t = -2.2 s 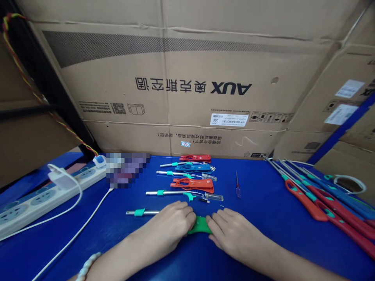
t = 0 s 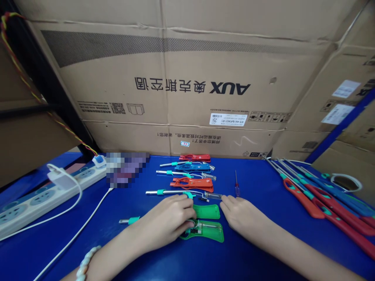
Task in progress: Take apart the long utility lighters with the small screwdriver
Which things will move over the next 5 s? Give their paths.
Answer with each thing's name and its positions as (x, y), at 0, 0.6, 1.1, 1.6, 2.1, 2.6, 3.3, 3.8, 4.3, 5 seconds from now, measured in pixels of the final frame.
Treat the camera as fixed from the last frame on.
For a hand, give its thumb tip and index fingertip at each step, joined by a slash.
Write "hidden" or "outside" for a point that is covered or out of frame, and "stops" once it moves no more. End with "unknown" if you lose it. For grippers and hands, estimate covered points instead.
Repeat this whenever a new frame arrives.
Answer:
metal lighter nozzle with wired igniter: (132, 221) (127, 221) (151, 222) (174, 223) (196, 225) (195, 228) (124, 230) (125, 228) (126, 228) (198, 225)
teal lighter trigger: (188, 229) (188, 228) (191, 227) (194, 245) (191, 246) stops
clear lighter fuel tank: (210, 227) (205, 227) (207, 222) (207, 222) (208, 221) (207, 221) (207, 221) (209, 220) (210, 218) (212, 217)
left hand: (193, 222)/(193, 224) (183, 222)/(189, 227) (186, 218)/(187, 226) (192, 251)/(194, 242) (192, 223)/(189, 227) (188, 235)/(198, 221) (189, 231)/(198, 224) (189, 232)/(198, 224) (189, 232)/(194, 225) (192, 225)/(189, 231)
right hand: (228, 206)/(224, 211) (207, 244)/(207, 224) (213, 231)/(211, 222) (213, 231)/(210, 222) (213, 232)/(210, 221) (213, 231)/(211, 220) (212, 231)/(208, 221) (211, 222)/(207, 224) (209, 220)/(206, 221) (211, 220)/(208, 220)

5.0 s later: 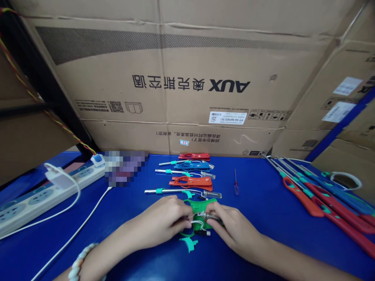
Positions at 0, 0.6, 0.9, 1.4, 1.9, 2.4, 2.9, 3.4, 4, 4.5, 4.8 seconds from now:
metal lighter nozzle with wired igniter: (196, 224) (184, 237) (184, 235) (184, 236) (182, 244) (180, 235) (189, 237) stops
clear lighter fuel tank: (210, 216) (210, 214) (210, 212) (222, 188) (215, 203) (214, 204) (215, 204) (211, 214) (210, 220) (211, 222) (209, 223)
left hand: (191, 224)/(187, 230) (196, 224)/(189, 242) (195, 223)/(188, 241) (194, 226)/(186, 242) (203, 233)/(198, 247) (197, 215)/(195, 231) (198, 223)/(198, 237) (202, 223)/(200, 227) (202, 223)/(198, 229) (205, 224)/(198, 236) (203, 222)/(196, 238)
right hand: (209, 219)/(207, 219) (213, 214)/(209, 217) (213, 212)/(211, 215) (222, 189)/(220, 191) (215, 204)/(212, 206) (214, 205)/(211, 208) (214, 205)/(211, 208) (212, 216)/(207, 217) (211, 220)/(207, 224) (211, 224)/(207, 227) (210, 226)/(205, 228)

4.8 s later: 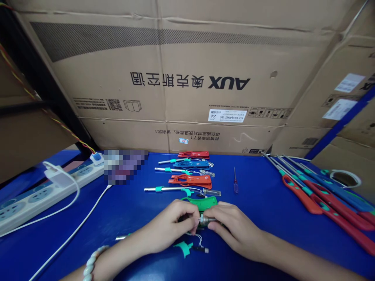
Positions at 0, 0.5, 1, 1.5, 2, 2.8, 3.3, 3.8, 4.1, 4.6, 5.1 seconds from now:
green lighter cover half: (200, 204) (200, 204) (206, 205) (203, 204) (202, 204) (208, 218) (201, 198) (201, 198) (199, 199) stops
green lighter base half: (202, 227) (202, 227) (202, 227) (202, 227) (202, 227) (210, 228) (204, 206) (205, 207) (202, 205) (200, 203) (199, 202)
clear lighter fuel tank: (209, 220) (220, 193) (219, 189) (220, 188) (221, 189) (221, 188) (221, 187) (218, 193) (215, 215) (214, 208) (215, 208)
left hand: (202, 220)/(195, 235) (202, 208)/(199, 221) (202, 201)/(203, 203) (194, 210)/(194, 206) (194, 210)/(192, 209) (199, 232)/(196, 223) (191, 210)/(190, 205) (191, 207)/(190, 203) (190, 206)/(189, 202) stops
right hand: (209, 223)/(204, 225) (222, 198)/(220, 206) (221, 193)/(220, 199) (222, 193)/(221, 198) (221, 193)/(220, 197) (222, 193)/(222, 197) (223, 192)/(221, 196) (218, 197)/(218, 200) (213, 219)/(211, 219) (212, 213)/(211, 213) (212, 212)/(211, 213)

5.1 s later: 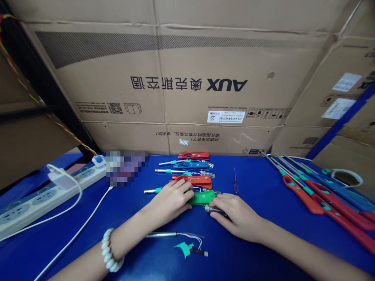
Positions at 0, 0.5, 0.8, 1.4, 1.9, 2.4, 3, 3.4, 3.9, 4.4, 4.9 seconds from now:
metal lighter nozzle with wired igniter: (158, 234) (158, 234) (173, 234) (181, 215) (183, 210) (160, 212) stops
teal lighter trigger: (185, 248) (185, 248) (185, 248) (185, 248) (185, 248) (190, 224) (188, 221) stops
clear lighter fuel tank: (215, 209) (214, 210) (212, 215) (208, 215) (209, 214) (209, 213) (216, 216) stops
left hand: (189, 205)/(190, 201) (186, 211)/(184, 207) (167, 240)/(170, 231) (172, 209)/(174, 217) (176, 209)/(177, 216) (183, 221)/(187, 225) (182, 199)/(187, 199) (149, 169)/(159, 161) (157, 167)/(162, 159) stops
right hand: (212, 213)/(211, 214) (212, 214)/(210, 215) (209, 218)/(211, 216) (210, 215)/(214, 218) (212, 213)/(215, 218) (213, 214)/(214, 216) (229, 176)/(234, 182) (231, 173)/(234, 174) (233, 167)/(230, 166) (228, 162)/(225, 163) (228, 162)/(225, 163)

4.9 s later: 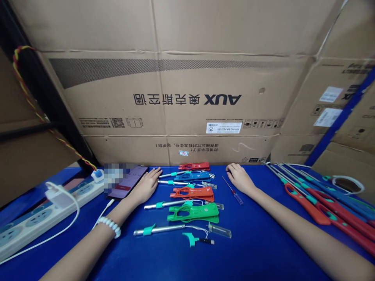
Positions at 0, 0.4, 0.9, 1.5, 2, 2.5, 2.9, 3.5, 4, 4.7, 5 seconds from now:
green lighter cover half: (195, 211) (195, 211) (195, 211) (200, 210) (198, 203) (201, 202) (197, 214) (212, 218) stops
green lighter base half: (196, 218) (196, 218) (196, 218) (200, 218) (199, 216) (197, 222) (197, 239) (200, 234) stops
metal lighter nozzle with wired igniter: (161, 229) (161, 229) (161, 229) (161, 229) (156, 229) (160, 236) (157, 255) (150, 252) (170, 253) stops
clear lighter fuel tank: (220, 230) (220, 230) (220, 230) (220, 230) (220, 230) (220, 230) (220, 230) (230, 258) (224, 251) stops
left hand: (157, 179)/(162, 171) (158, 179)/(162, 171) (158, 179)/(162, 172) (187, 211)/(196, 213) (203, 257)/(218, 236) outside/(217, 238) outside/(223, 259) outside/(218, 241) (209, 212)/(210, 215) (210, 208)/(209, 211) (210, 210)/(209, 209)
right hand: (229, 172)/(226, 173) (229, 172)/(226, 173) (229, 170)/(227, 170) (210, 217)/(208, 203) (213, 210)/(211, 201) (215, 209)/(213, 199) (212, 223)/(209, 210) (225, 253)/(229, 245) (232, 265)/(233, 254) stops

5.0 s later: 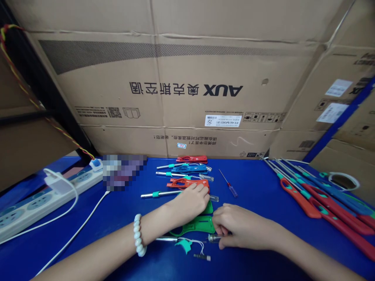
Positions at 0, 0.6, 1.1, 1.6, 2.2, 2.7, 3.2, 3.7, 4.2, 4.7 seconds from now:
clear lighter fuel tank: (215, 238) (215, 237) (215, 238) (216, 237) (210, 219) (208, 216) (207, 213) stops
left hand: (205, 201)/(204, 200) (203, 203)/(200, 206) (205, 202)/(202, 203) (203, 196)/(204, 200) (191, 192)/(191, 200) (195, 199)/(192, 203) (194, 198)/(191, 203) (200, 205)/(195, 207) (201, 209)/(195, 211) (200, 208)/(196, 214)
right hand: (222, 250)/(223, 240) (222, 250)/(224, 240) (222, 250)/(223, 240) (222, 248)/(224, 239) (211, 226)/(217, 223) (210, 222)/(213, 222) (208, 218)/(209, 217) (207, 215)/(204, 214) (208, 215)/(203, 215) (208, 214)/(206, 216)

